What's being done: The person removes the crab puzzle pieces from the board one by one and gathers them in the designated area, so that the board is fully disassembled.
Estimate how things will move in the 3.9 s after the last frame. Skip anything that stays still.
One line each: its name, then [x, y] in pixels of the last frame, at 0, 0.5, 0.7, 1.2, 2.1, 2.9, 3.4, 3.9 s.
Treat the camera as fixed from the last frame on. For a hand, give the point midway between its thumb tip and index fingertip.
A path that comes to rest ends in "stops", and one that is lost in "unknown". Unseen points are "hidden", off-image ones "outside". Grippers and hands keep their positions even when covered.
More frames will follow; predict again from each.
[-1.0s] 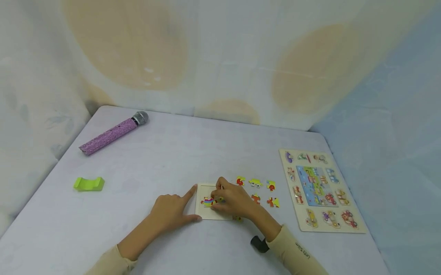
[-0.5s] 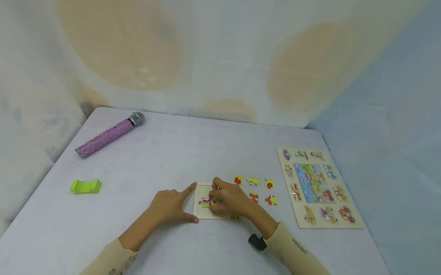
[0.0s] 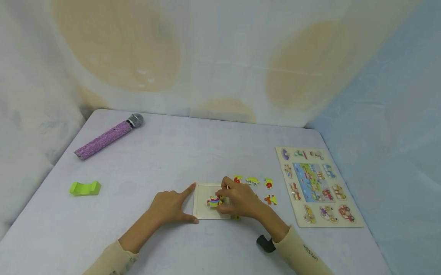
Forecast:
rainbow-striped puzzle piece: [214, 202] [243, 209] [249, 211] [253, 214] stops
yellow and red puzzle piece: [221, 198] [221, 198] [221, 198] [221, 198] [221, 198] [220, 196] [221, 197] [238, 197]
right hand: [220, 203] [246, 209] [252, 212] [255, 215] [226, 199] [221, 197] [224, 199] [237, 199]

